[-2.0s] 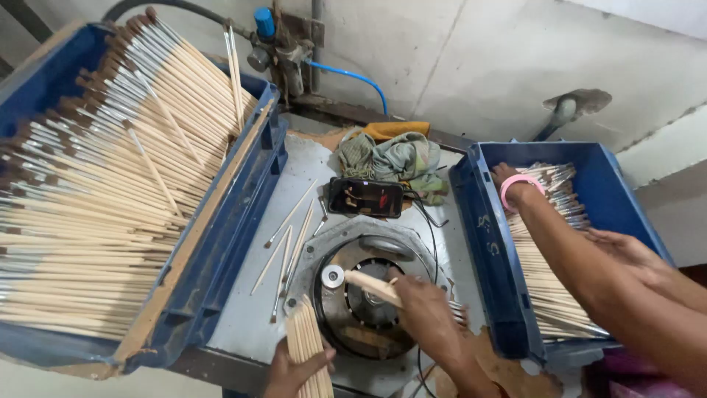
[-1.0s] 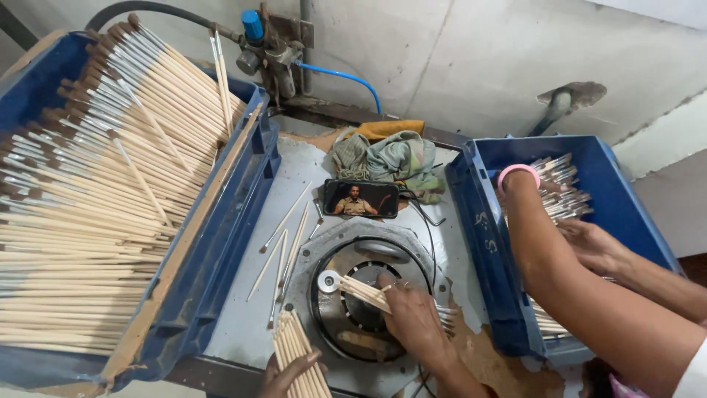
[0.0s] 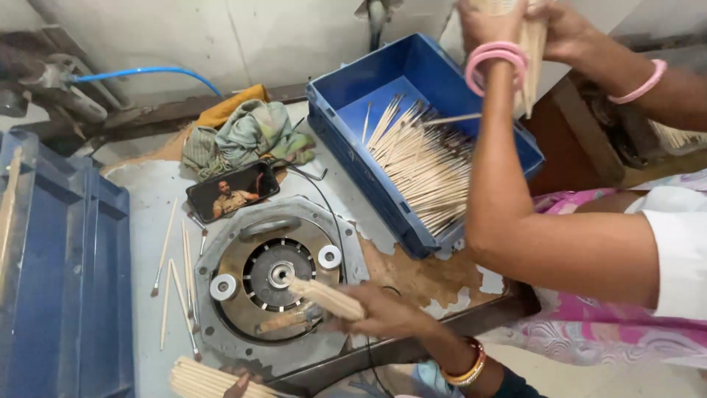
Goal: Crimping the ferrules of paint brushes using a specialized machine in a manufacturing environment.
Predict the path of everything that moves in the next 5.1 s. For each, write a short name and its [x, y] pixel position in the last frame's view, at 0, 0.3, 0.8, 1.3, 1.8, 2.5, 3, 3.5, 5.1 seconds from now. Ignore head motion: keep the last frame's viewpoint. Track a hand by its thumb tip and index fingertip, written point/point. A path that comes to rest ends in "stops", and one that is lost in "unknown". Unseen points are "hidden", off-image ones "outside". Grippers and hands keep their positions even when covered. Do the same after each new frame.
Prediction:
large bundle of paint brushes: [221, 384] [243, 384] [258, 391] [257, 397] [251, 395] [253, 379] [253, 355] [253, 363] [263, 377]
small bunch of paint brushes: [331, 301] [426, 155] [410, 135] [414, 129] hidden hidden hidden hidden hidden
small bunch of paint brushes: hidden hidden hidden hidden [272, 356] [282, 258] [253, 340] [267, 261] [301, 237]
left hand: [257, 367]/[245, 353] [258, 372]/[245, 361] [253, 376]/[249, 368] [252, 381]/[251, 366] outside/[264, 358] [251, 360]/[249, 356] [276, 369]/[261, 347] [259, 358]/[258, 350] [263, 364]/[257, 340]
right hand: [334, 330]/[325, 311] [418, 171]/[424, 148] [412, 174]/[385, 123] [423, 168]/[389, 120] [279, 321]/[288, 323] [279, 261]/[284, 254] [264, 330]/[263, 321] [279, 267]/[281, 257] [323, 266]/[318, 265]

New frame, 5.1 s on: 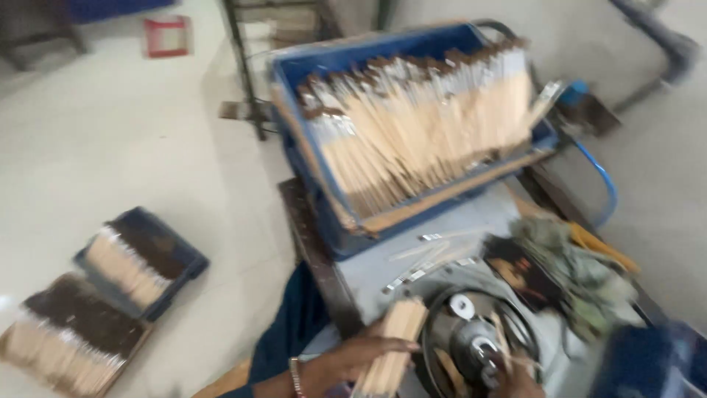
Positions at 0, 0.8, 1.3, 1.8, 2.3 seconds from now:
large bundle of paint brushes: [392, 348] [372, 331] [410, 340] [383, 336] [401, 322]
small bunch of paint brushes: [503, 343] [462, 340] [440, 363] [481, 335] [557, 380]
left hand: [413, 350]/[415, 330] [394, 343]/[384, 326] [414, 369]/[421, 347] [399, 354]/[393, 336] [425, 342]/[420, 321]
right hand: [480, 373]/[479, 366] outside [437, 383]/[442, 367] [491, 359]/[497, 339] [537, 378]/[537, 369]

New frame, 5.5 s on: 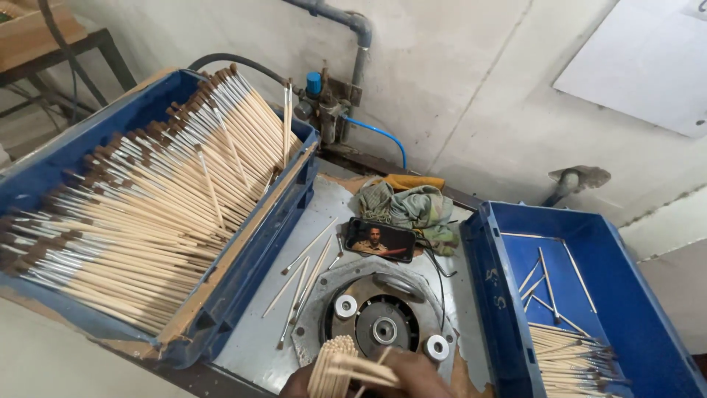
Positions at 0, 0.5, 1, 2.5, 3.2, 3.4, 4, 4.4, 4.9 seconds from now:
large bundle of paint brushes: hidden hidden [323, 358] outside outside outside outside [322, 385] outside
small bunch of paint brushes: [367, 370] [378, 327] [400, 316] [377, 306] outside [491, 319] [398, 319] [463, 333] [411, 312]
right hand: [386, 376]/[374, 356] [399, 338]/[395, 316] [410, 337]/[413, 326] [372, 331]/[373, 331] outside [466, 329]/[470, 324] [406, 338]/[402, 324] [405, 356]/[403, 346] [409, 333]/[408, 310]

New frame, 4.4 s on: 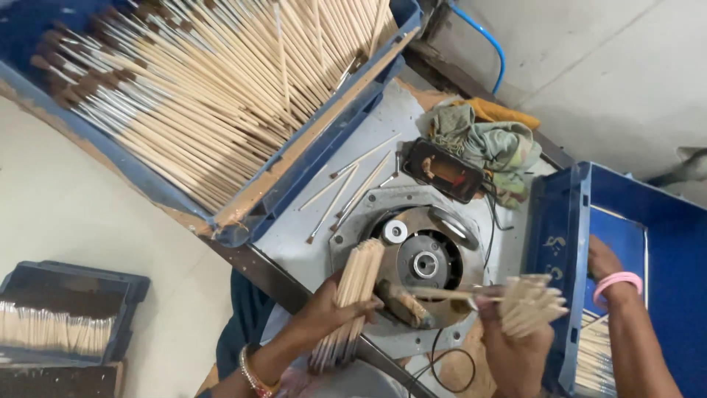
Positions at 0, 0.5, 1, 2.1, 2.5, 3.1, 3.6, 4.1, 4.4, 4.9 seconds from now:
large bundle of paint brushes: [351, 301] [348, 310] [346, 308] [324, 302] [328, 299] [327, 307] [323, 300] [327, 298] [324, 297] [350, 299]
small bunch of paint brushes: [528, 307] [460, 260] [434, 260] [427, 264] [467, 299] [408, 292] [419, 268] [434, 262] [421, 262] [394, 316]
left hand: [376, 304]/[374, 278] [365, 312]/[366, 298] [365, 301]/[363, 288] [338, 309]/[330, 296] [348, 304]/[345, 291] [348, 323]/[344, 298] [343, 311]/[336, 294] [348, 304]/[331, 287] [343, 305]/[327, 289] [365, 329]/[373, 302]
right hand: [450, 306]/[451, 295] [451, 279]/[458, 257] [454, 284]/[458, 254] [438, 281]/[443, 262] [436, 301]/[438, 286] [402, 300]/[409, 282] [426, 293]/[439, 282] [445, 277]/[454, 267] [432, 280]/[439, 263] [396, 328]/[401, 310]

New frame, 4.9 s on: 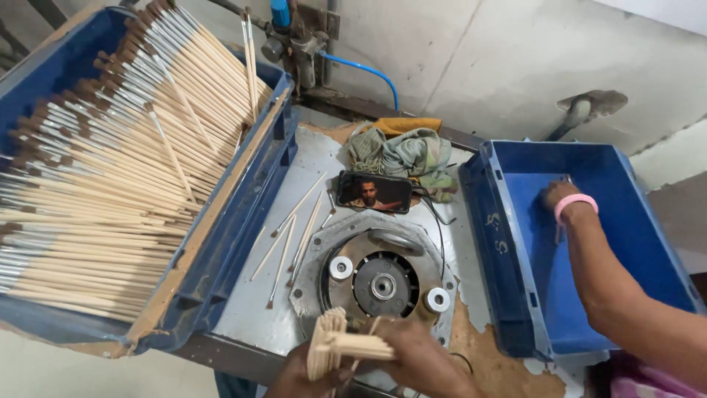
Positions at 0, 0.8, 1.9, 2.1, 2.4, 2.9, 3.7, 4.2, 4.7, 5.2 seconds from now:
large bundle of paint brushes: [325, 345] [327, 351] [277, 366] [174, 254] [145, 172] [126, 174] [96, 209] [68, 110] [45, 143] [215, 293]
small bunch of paint brushes: [365, 347] [349, 359] [560, 279] [560, 285] [560, 297] [560, 316] [586, 339] hidden hidden hidden
left hand: [348, 370]/[349, 339] [342, 379]/[344, 350] [316, 365]/[305, 317] [238, 261]/[214, 195] [150, 173]/[195, 128] [152, 180]/[177, 162] [135, 219]/[138, 200] [122, 141]/[64, 87] [57, 112]/outside [206, 255]/[176, 200]
right hand: [369, 358]/[368, 339] [372, 355]/[371, 331] [559, 270]/[568, 265] [545, 237]/[552, 232] [530, 233]/[537, 232] [539, 294]/[544, 295] [574, 304]/[576, 307] unknown

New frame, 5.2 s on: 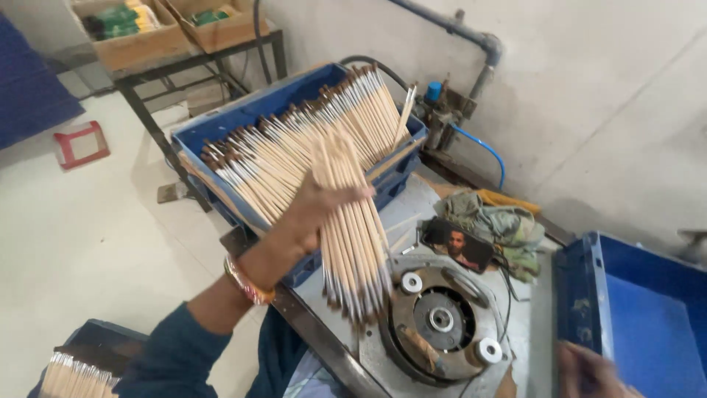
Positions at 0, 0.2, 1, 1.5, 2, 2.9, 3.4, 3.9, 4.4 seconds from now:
large bundle of paint brushes: [350, 227] [379, 345] [370, 375] [350, 364] [353, 365] [350, 367] [353, 353] [364, 349] [343, 340]
small bunch of paint brushes: hidden hidden hidden [521, 345] [500, 313] [452, 312] [448, 307] [409, 332] [435, 303]
left hand: [365, 193]/[348, 162] [405, 327]/[409, 295] [396, 366]/[400, 333] [368, 332]/[370, 329] [378, 349]/[377, 324] [369, 350]/[367, 330] [376, 346]/[373, 323] [381, 357]/[378, 319] [356, 342]/[350, 326]
right hand: [537, 345]/[541, 333] [460, 312]/[461, 301] [399, 353]/[410, 343] [520, 336]/[513, 335] [470, 322]/[462, 322] [453, 323]/[453, 322] [463, 328]/[465, 321] [424, 348]/[420, 339] [449, 326]/[450, 315]

